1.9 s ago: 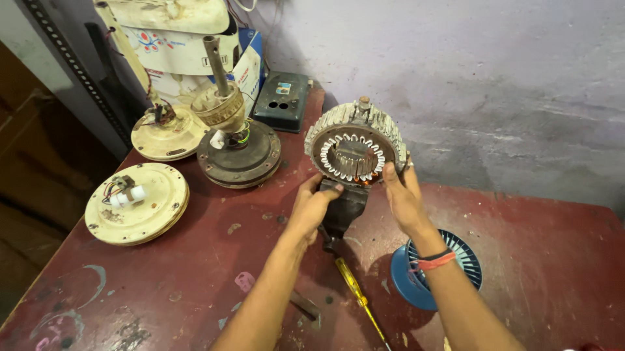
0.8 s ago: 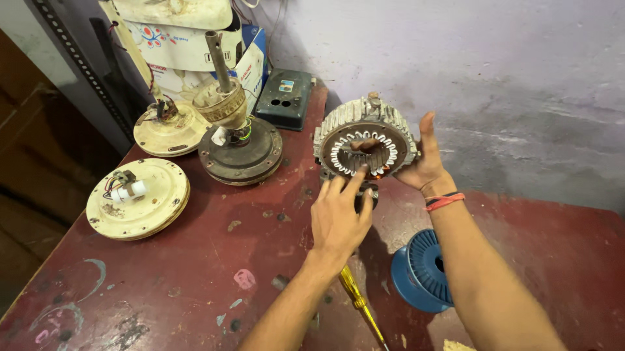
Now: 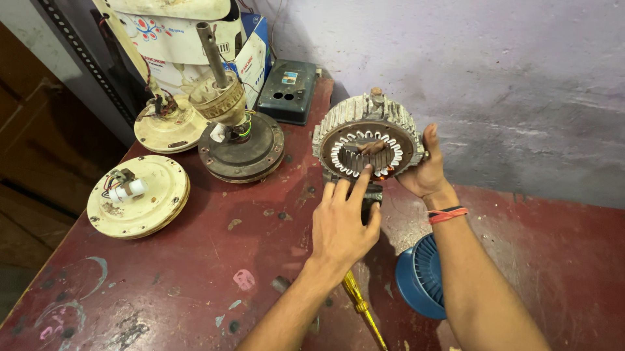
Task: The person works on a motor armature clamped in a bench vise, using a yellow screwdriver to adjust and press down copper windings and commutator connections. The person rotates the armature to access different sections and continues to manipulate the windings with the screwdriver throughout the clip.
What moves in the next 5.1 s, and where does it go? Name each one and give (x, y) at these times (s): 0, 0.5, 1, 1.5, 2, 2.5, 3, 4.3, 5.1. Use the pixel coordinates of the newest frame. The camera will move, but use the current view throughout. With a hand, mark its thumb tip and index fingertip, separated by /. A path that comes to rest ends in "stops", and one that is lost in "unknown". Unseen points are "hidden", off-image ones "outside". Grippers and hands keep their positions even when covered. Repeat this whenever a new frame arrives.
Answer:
left hand: (377, 206)/(368, 164) (375, 204)/(360, 155) (393, 194)/(372, 198) (394, 188)/(378, 201) (387, 177)/(389, 178) (387, 182)/(392, 175) (385, 176)/(390, 177) (390, 192)/(382, 171) (384, 223)/(382, 172)
right hand: (438, 125)/(378, 129) (438, 130)/(385, 129) (433, 127)/(383, 126) (433, 126)/(383, 124) (431, 127)/(382, 127) (431, 126)/(383, 128) (425, 129)/(385, 129) (425, 129)/(392, 124) (427, 123)/(392, 124)

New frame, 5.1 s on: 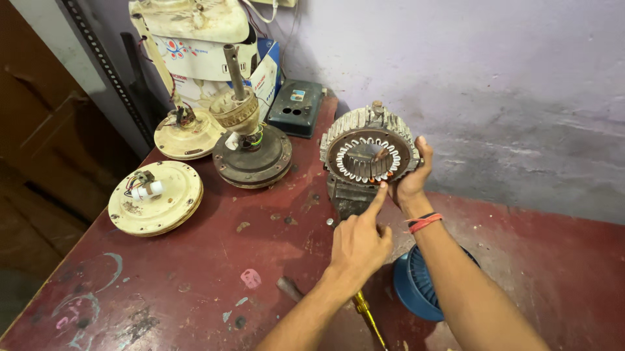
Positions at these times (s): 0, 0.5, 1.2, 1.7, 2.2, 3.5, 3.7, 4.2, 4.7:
blue plastic wire spool: (426, 283) (426, 283) (400, 313) (294, 304) (290, 300) (254, 227) (258, 230) (266, 222) (266, 222)
yellow screwdriver: (364, 311) (364, 311) (364, 311) (364, 311) (364, 311) (364, 311) (364, 311) (364, 311) (378, 306)
left hand: (384, 229)/(382, 181) (379, 244)/(375, 225) (369, 308)/(372, 272) (282, 301)/(301, 258) (266, 273)/(290, 255) (229, 235)/(216, 227) (237, 241)/(219, 232) (347, 208)/(348, 201) (356, 209)/(350, 195)
right hand: (424, 138)/(392, 139) (460, 214)/(469, 208) (459, 332)/(467, 342) (345, 304)/(330, 264) (339, 274)/(341, 254) (389, 280)/(391, 278) (386, 286)/(388, 284) (377, 289)/(380, 280) (381, 327)/(386, 325)

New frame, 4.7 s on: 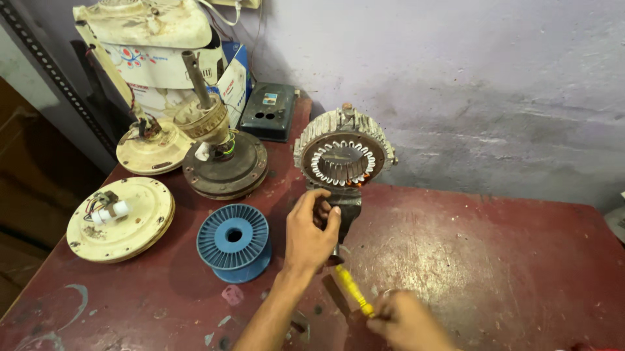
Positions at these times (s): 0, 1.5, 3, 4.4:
yellow screwdriver: (364, 304) (353, 236) (356, 249) (342, 237)
left hand: (335, 210)/(328, 196) (313, 126)/(343, 137) (326, 123)/(347, 143) (323, 122)/(350, 144)
right hand: (369, 325)/(374, 322) (370, 235)/(375, 231) (366, 233)/(369, 237) (354, 242)/(358, 244)

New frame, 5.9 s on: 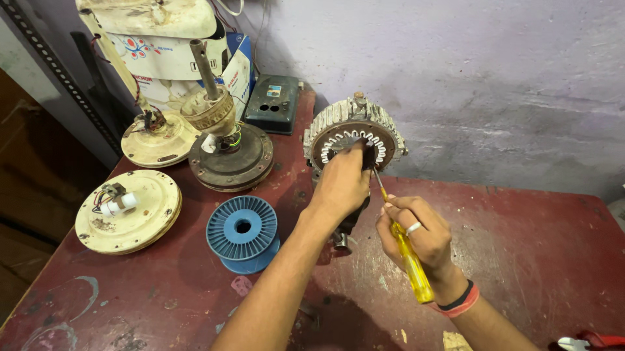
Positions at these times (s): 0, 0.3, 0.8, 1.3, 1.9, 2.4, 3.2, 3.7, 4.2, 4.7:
yellow screwdriver: (400, 234) (398, 235) (399, 235) (389, 230) (436, 222) (402, 245) (408, 262) stops
left hand: (367, 171)/(362, 150) (368, 173)/(360, 154) (371, 180)/(359, 163) (371, 176)/(358, 157) (339, 184)/(341, 156) (303, 210)/(296, 183) (351, 196)/(338, 191) (362, 192)/(365, 183) (371, 191)/(373, 182) (375, 195)/(377, 185)
right hand: (385, 210)/(389, 209) (385, 211)/(388, 210) (387, 211)/(390, 211) (377, 199)/(382, 200) (420, 218)/(427, 216) (392, 238)/(402, 235) (381, 185)/(383, 180) (377, 188)/(377, 182) (394, 149)/(382, 125) (384, 154)/(370, 137)

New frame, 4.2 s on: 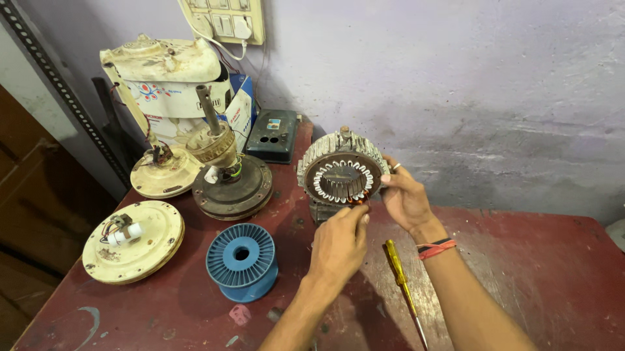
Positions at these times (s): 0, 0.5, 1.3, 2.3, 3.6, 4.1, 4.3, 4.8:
left hand: (365, 216)/(367, 208) (369, 221)/(371, 211) (368, 234)/(365, 220) (359, 235)/(358, 208) (362, 201)/(346, 196) (361, 201)/(343, 185) (361, 199)/(346, 183) (362, 207)/(362, 190)
right hand: (386, 176)/(374, 153) (377, 181)/(364, 166) (357, 203)/(359, 176) (361, 203)/(358, 178) (372, 213)/(373, 197) (384, 303)/(384, 302) (395, 322)/(391, 318) (401, 308)/(390, 300)

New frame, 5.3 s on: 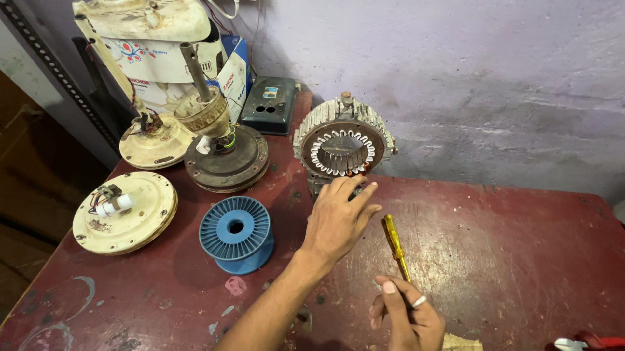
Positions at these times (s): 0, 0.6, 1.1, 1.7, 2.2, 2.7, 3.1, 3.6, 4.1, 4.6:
grey ribbed motor stator: (344, 139) (344, 139) (345, 143) (345, 153) (346, 152) (344, 149) (345, 153) (347, 162) (314, 191) (322, 194)
dark metal bench vise: (318, 186) (318, 186) (318, 186) (318, 186) (318, 186) (318, 186) (318, 186) (318, 186) (334, 195) (342, 196)
left hand: (378, 209)/(374, 185) (372, 190)/(370, 183) (395, 206)/(390, 215) (372, 203)/(378, 212) (379, 213)/(379, 216) (287, 183)/(287, 177) (329, 137)/(336, 144) (327, 134)/(343, 147) (281, 168)/(301, 170) (284, 174)/(302, 176)
right hand: (388, 288)/(379, 281) (430, 147)/(425, 145) (402, 124)/(361, 134) (409, 148)/(369, 144) (413, 150)/(375, 146) (359, 183)/(360, 153) (355, 189)/(357, 160) (366, 199)/(366, 167) (343, 216)/(331, 178) (351, 226)/(346, 194)

